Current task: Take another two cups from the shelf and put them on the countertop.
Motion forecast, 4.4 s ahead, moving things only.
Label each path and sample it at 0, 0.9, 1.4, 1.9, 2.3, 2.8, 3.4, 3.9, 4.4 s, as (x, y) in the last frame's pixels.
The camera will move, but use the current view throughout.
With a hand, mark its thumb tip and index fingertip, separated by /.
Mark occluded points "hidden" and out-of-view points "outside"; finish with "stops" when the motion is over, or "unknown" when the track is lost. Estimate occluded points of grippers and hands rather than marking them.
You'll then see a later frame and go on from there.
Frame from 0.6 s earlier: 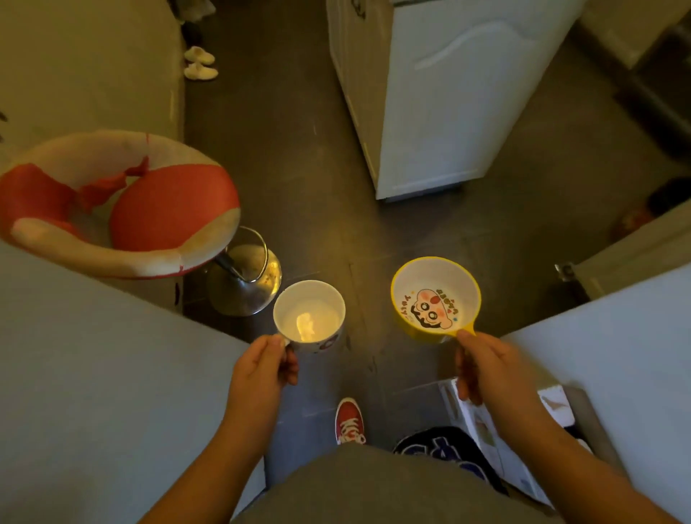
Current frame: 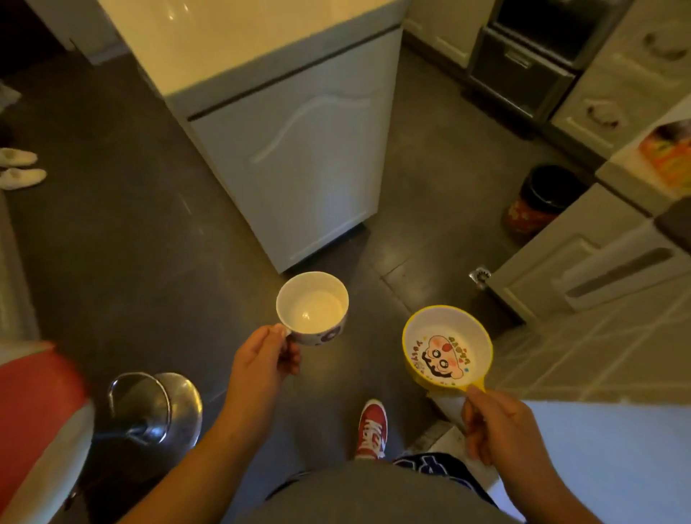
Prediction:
white ceramic mug: (312, 308) (372, 112) (477, 50) (467, 26) outside outside outside outside outside
yellow cartoon cup with handle: (447, 348) (454, 158) (538, 112) (538, 24) (570, 5) outside outside outside outside
left hand: (279, 329)/(295, 341) (346, 114)/(349, 128) (456, 47)/(457, 65) (449, 29)/(457, 32) outside outside outside outside outside
right hand: (469, 383)/(467, 423) (459, 180)/(444, 192) (543, 130)/(534, 136) (546, 40)/(544, 41) (579, 14)/(577, 18) outside outside outside outside

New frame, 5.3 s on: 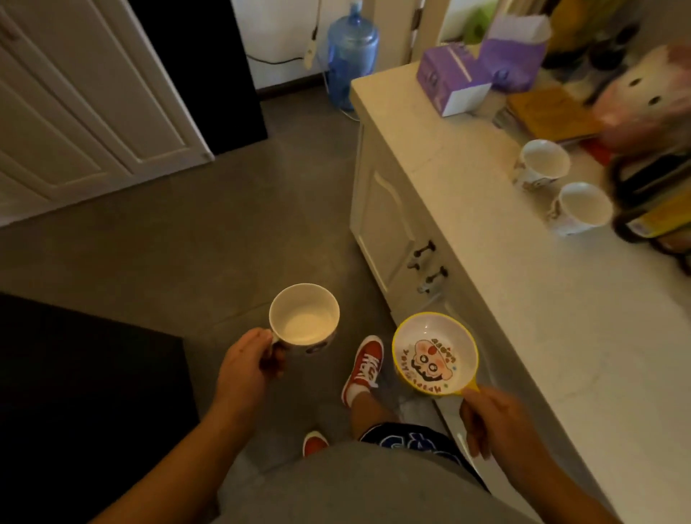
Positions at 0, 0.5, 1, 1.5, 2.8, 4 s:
white ceramic mug: (304, 317) (374, 190) (422, 153) (470, 187) (483, 197) (481, 197)
yellow cartoon cup with handle: (435, 353) (457, 213) (496, 198) (524, 233) (540, 255) (530, 245)
left hand: (266, 336)/(277, 350) (345, 189)/(358, 204) (404, 140)/(406, 154) (450, 172)/(449, 183) (463, 188)/(459, 187) (431, 197)/(451, 161)
right hand: (463, 386)/(468, 425) (478, 242)/(478, 263) (500, 228)/(481, 241) (516, 259)/(483, 271) (531, 283)/(501, 296) (512, 272)/(490, 275)

